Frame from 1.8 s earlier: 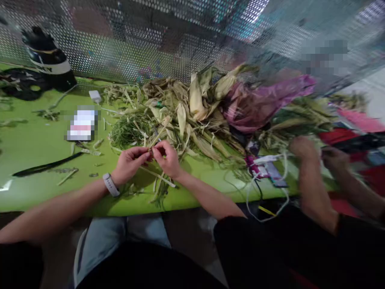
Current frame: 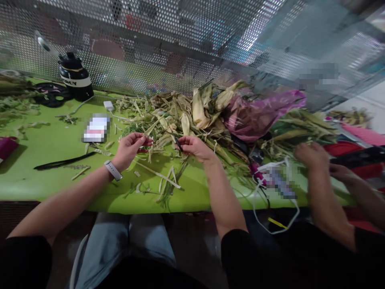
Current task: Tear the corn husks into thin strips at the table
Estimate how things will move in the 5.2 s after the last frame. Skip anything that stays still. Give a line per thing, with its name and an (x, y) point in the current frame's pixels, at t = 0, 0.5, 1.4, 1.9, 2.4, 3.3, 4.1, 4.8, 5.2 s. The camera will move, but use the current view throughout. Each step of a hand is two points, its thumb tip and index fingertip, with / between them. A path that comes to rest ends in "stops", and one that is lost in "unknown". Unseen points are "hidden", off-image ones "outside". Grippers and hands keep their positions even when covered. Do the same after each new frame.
knotted corn husk strips: (149, 136) (150, 142) (152, 146) (158, 147) (158, 148) (156, 147) (157, 149) stops
small black-handled scissors: (177, 144) (165, 152) (176, 145) (166, 139) stops
left hand: (149, 137)/(146, 139) (154, 141)/(150, 143) (153, 143)/(151, 142) (157, 149)/(157, 148) (159, 151)/(159, 152) (156, 151)/(152, 148) (159, 153)/(157, 150) stops
right hand: (177, 149)/(177, 143) (163, 163)/(166, 152) (176, 148)/(180, 147) (162, 152)/(160, 141) (162, 152)/(157, 149) (163, 147)/(160, 147) (162, 148)/(159, 147) (160, 151)/(158, 149) (161, 152)/(158, 151)

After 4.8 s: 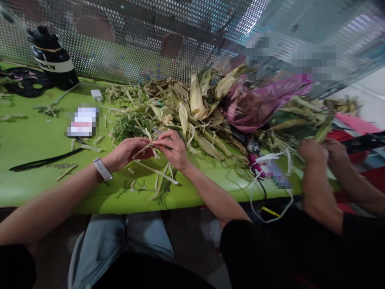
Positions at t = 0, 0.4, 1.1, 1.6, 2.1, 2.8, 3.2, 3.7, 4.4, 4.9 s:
knotted corn husk strips: (151, 144) (152, 144) (152, 144) (150, 144) (152, 144) (152, 146) (150, 153) (145, 163) (154, 137) (145, 134)
left hand: (150, 145)/(152, 145) (152, 147)/(153, 145) (153, 147)/(154, 145) (152, 146)/(152, 145) (153, 149)/(154, 151) (153, 153)/(152, 155) (149, 161)/(149, 164) (146, 163)/(142, 167) (159, 154)/(160, 147) (148, 139)/(151, 142)
right hand: (154, 145)/(151, 144) (155, 147)/(152, 146) (155, 148)/(151, 147) (151, 153)/(149, 152) (154, 145)/(154, 148) (156, 146)/(156, 143) (153, 157)/(145, 151) (153, 162)/(147, 163) (159, 140)/(157, 141) (147, 150)/(142, 144)

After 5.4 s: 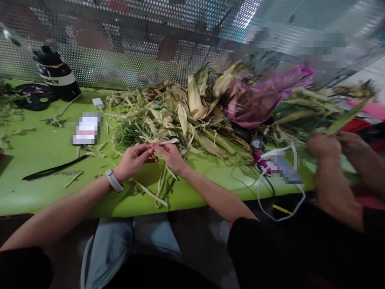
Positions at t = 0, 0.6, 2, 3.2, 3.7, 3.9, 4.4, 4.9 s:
knotted corn husk strips: (150, 142) (117, 105) (94, 102) (91, 101) (117, 119) (125, 123) (119, 115) (116, 113)
left hand: (155, 150)/(156, 152) (118, 117)/(123, 119) (98, 108)/(101, 112) (97, 106)/(100, 112) (117, 125)/(118, 129) (121, 128)/(122, 133) (116, 123)/(117, 126) (111, 120)/(113, 124)
right hand: (154, 145)/(150, 148) (169, 135)/(166, 132) (129, 100)/(136, 105) (147, 55)/(148, 76) (123, 119)/(133, 122) (133, 124)/(139, 126) (172, 148)/(175, 146) (171, 152)/(173, 143)

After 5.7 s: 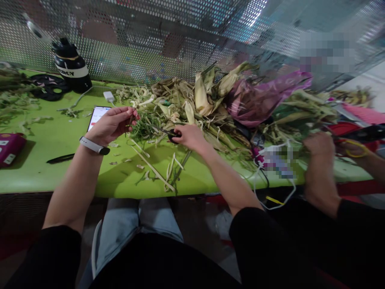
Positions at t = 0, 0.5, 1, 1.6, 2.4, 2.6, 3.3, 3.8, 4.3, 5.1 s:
knotted corn husk strips: (138, 104) (144, 112) (157, 126) (159, 130) (163, 136) (179, 157) (154, 122) (186, 161) (158, 130) (160, 128)
small black-handled scissors: (171, 134) (180, 138) (177, 141) stops
left hand: (135, 111)/(136, 115) (144, 119)/(144, 124) (156, 129)/(154, 134) (157, 133)/(156, 135) (160, 140)/(158, 146) (170, 158)/(172, 163) (149, 126)/(149, 132) (176, 159)/(179, 162) (153, 131)/(153, 137) (154, 130)/(155, 135)
right hand: (170, 139)/(174, 136) (182, 144)/(182, 140) (166, 135)/(164, 125) (165, 132)/(167, 136) (180, 138)/(181, 140) (183, 136)/(183, 137) (161, 143)/(161, 145) (176, 137)/(173, 140) (163, 142)/(159, 144) (162, 140)/(159, 143)

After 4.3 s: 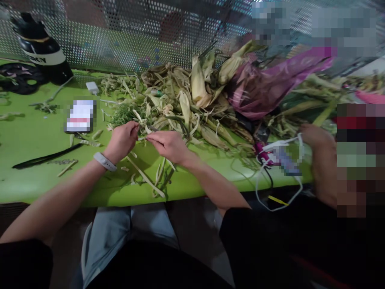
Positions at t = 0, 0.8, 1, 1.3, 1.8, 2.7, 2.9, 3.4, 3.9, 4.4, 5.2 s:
knotted corn husk strips: (143, 127) (145, 125) (156, 144) (150, 124) (146, 124) (149, 131) (152, 131) (154, 140) (153, 139) (151, 138) (153, 143)
right hand: (148, 141)/(145, 143) (147, 139)/(145, 142) (156, 141)/(155, 144) (152, 133)/(151, 139) (141, 135)/(148, 135) (150, 133)/(155, 139) (155, 127)/(159, 134) (154, 132)/(159, 136) (154, 134)/(158, 137) (152, 127)/(153, 133) (153, 129)/(151, 132)

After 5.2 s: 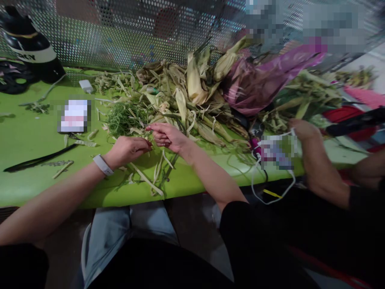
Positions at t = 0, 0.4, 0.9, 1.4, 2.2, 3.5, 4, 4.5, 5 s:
knotted corn husk strips: (150, 142) (146, 147) (147, 149) (146, 150) (146, 153) stops
left hand: (148, 150)/(151, 152) (150, 147)/(147, 147) (150, 152)/(148, 153) (149, 153)/(148, 154) (145, 154)/(147, 153) (144, 154)/(145, 152) (143, 155)/(145, 154) (143, 154)/(146, 151) (142, 154)/(143, 153)
right hand: (150, 128)/(148, 130) (155, 145)/(149, 141) (150, 137)/(145, 128) (153, 149)/(144, 145) (151, 154)/(146, 151) stops

